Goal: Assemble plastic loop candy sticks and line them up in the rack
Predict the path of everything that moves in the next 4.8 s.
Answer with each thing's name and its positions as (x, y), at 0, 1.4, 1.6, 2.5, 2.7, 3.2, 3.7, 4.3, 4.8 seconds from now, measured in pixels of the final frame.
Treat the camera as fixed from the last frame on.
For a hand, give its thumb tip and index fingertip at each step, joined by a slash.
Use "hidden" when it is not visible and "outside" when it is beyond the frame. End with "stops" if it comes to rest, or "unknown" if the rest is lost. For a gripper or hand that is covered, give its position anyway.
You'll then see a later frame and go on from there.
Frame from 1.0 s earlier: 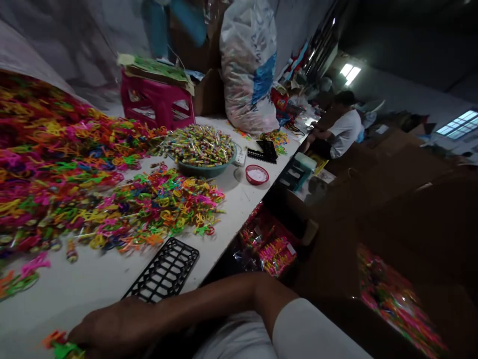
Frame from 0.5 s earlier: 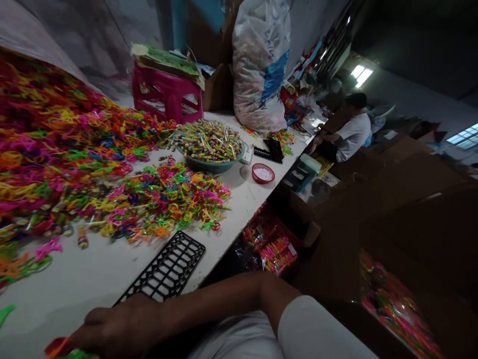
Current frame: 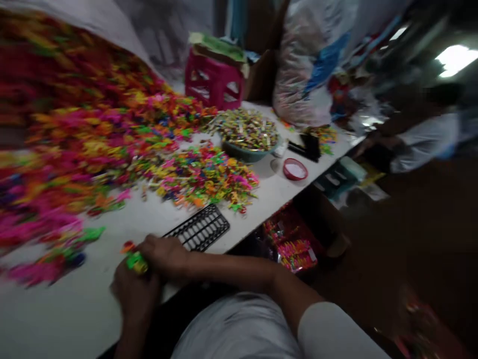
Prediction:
black plastic slotted rack: (194, 233) (199, 242) (197, 241) (180, 246) stops
orange and green loop candy stick: hidden (148, 252) (149, 257) (140, 251) (136, 254) (125, 261) (126, 256) stops
orange and yellow loop candy stick: hidden (181, 221) (184, 228) (145, 245) (141, 247) (131, 254) (128, 248) (139, 259) (139, 258)
orange and dark blue loop candy stick: hidden hidden hidden hidden hidden (167, 220) (170, 232) (176, 245) (169, 279)
right hand: (142, 263)/(142, 258) (182, 232)/(181, 229) (173, 239)/(176, 233) (183, 214)/(172, 213) (187, 196)/(184, 196) (173, 213)/(169, 210) (174, 240)/(172, 240) (163, 271)/(170, 261) (166, 283)/(159, 287)

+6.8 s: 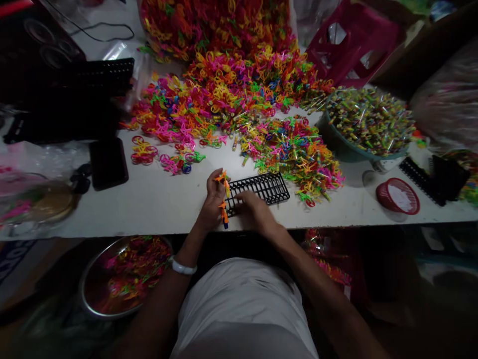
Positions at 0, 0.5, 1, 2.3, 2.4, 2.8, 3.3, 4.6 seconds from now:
pink and blue loop candy stick with green tip: hidden (270, 173) (241, 207) (234, 211) stops
orange and yellow loop candy stick: hidden hidden hidden (275, 164) (271, 165) (247, 176) (242, 175) (233, 182)
left hand: (220, 184)/(221, 170) (219, 215)/(220, 205) (221, 215)/(226, 211) (208, 204)/(212, 198) (206, 189)/(207, 180) (229, 168)/(234, 168) (232, 168)/(235, 162) (236, 172)/(234, 163)
right hand: (241, 199)/(237, 196) (260, 179)/(263, 177) (231, 212)/(231, 211) (275, 167)/(271, 165) (270, 170)/(269, 166) (236, 181)/(235, 178) (233, 181)/(231, 180) (240, 208)/(240, 204)

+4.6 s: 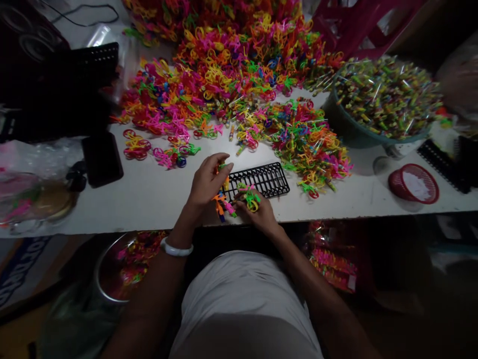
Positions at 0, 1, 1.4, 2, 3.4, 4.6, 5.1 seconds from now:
green loop candy stick: (250, 198) (232, 209) (231, 204) (230, 203) (232, 207) (232, 203) hidden
pink-tipped loop candy stick: hidden hidden hidden (247, 147) (231, 172) (229, 178) (229, 173)
left hand: (231, 165)/(229, 155) (243, 213)/(236, 188) (246, 214)/(232, 189) (242, 205)/(230, 188) (235, 168)/(236, 164) (229, 167)/(230, 158) (239, 195)/(238, 187)
right hand: (237, 202)/(237, 198) (230, 212)/(226, 208) (228, 210)/(227, 203) (245, 148)/(250, 153) (243, 169)/(238, 164) (240, 206)/(232, 200) (236, 204)/(229, 199)

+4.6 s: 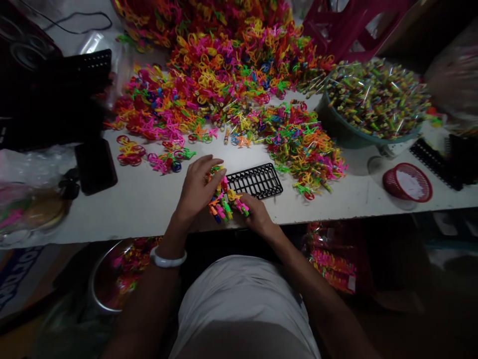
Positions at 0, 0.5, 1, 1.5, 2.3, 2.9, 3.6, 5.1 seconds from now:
black plastic slotted rack: (247, 184) (244, 183) (244, 183) (244, 183) (240, 178) (238, 180) (240, 181) (243, 181)
yellow and pink loop candy stick: (238, 203) (231, 207) (227, 203) (227, 203) (226, 203) (225, 202) hidden hidden
orange and blue loop candy stick: hidden hidden (241, 135) (242, 151) (234, 164) (222, 176) hidden hidden
green and blue loop candy stick: hidden hidden hidden hidden hidden hidden (253, 176) (231, 205)
left hand: (223, 171)/(224, 162) (234, 199)/(233, 191) (229, 188)/(230, 189) (218, 177)/(223, 168) (216, 164)/(221, 153) (224, 164)/(226, 163) (226, 181)/(227, 167) (231, 191)/(232, 182)
right hand: (236, 210)/(228, 204) (232, 208)/(225, 203) (245, 138)/(237, 127) (243, 159)/(246, 154) (221, 170)/(227, 169) (254, 158)/(253, 152) (239, 189)/(242, 187) (231, 204)/(226, 199)

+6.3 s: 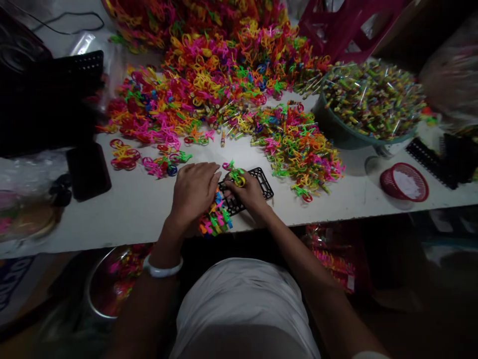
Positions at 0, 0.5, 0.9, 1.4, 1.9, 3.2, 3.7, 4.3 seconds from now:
green and yellow loop candy stick: (236, 175) (225, 191) (224, 189) (224, 189) (224, 189) (224, 189) (224, 189) hidden
green and dark blue loop candy stick: hidden hidden hidden hidden (267, 144) (234, 179) (229, 183) (224, 177)
red and yellow loop candy stick: hidden hidden hidden hidden hidden (241, 155) (240, 154) (258, 180)
left hand: (220, 174)/(222, 168) (226, 176)/(224, 166) (223, 174)/(222, 175) (222, 174)/(222, 176) (222, 172)/(223, 173) (226, 176)/(227, 162) (225, 172)/(227, 167) (226, 184)/(220, 164)
right hand: (226, 182)/(229, 179) (225, 191)/(217, 184) (270, 139)/(271, 133) (254, 131)/(265, 131) (263, 146)/(263, 146) (231, 185)/(225, 181) (247, 153)/(240, 150) (246, 188)/(247, 185)

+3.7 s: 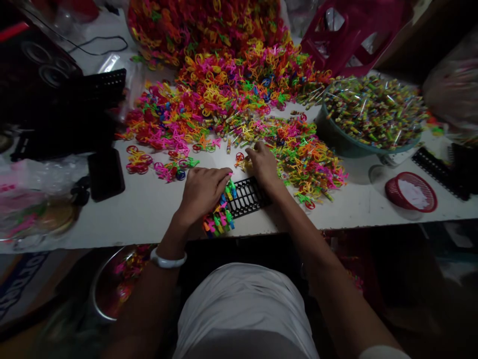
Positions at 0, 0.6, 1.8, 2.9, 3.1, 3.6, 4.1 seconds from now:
black plastic slotted rack: (239, 198) (235, 193) (236, 189) (229, 193) (235, 189) stops
green and dark blue loop candy stick: (232, 188) (228, 183) (223, 179) stops
red and yellow loop candy stick: (243, 162) (261, 186) (230, 208) (230, 214) stops
pink and green loop candy stick: hidden hidden hidden (256, 186) (248, 194) (234, 210) (234, 209)
left hand: (229, 178)/(231, 174) (230, 189)/(224, 170) (236, 200)/(235, 182) (231, 200)/(234, 179) (230, 200)/(234, 178) (235, 202)/(236, 180) (232, 196)/(229, 193)
right hand: (250, 161)/(244, 158) (249, 194)/(250, 191) (230, 207)/(226, 207) (247, 195)/(251, 188) (236, 201)/(238, 197) (232, 207)/(227, 203) (230, 204)/(227, 204)

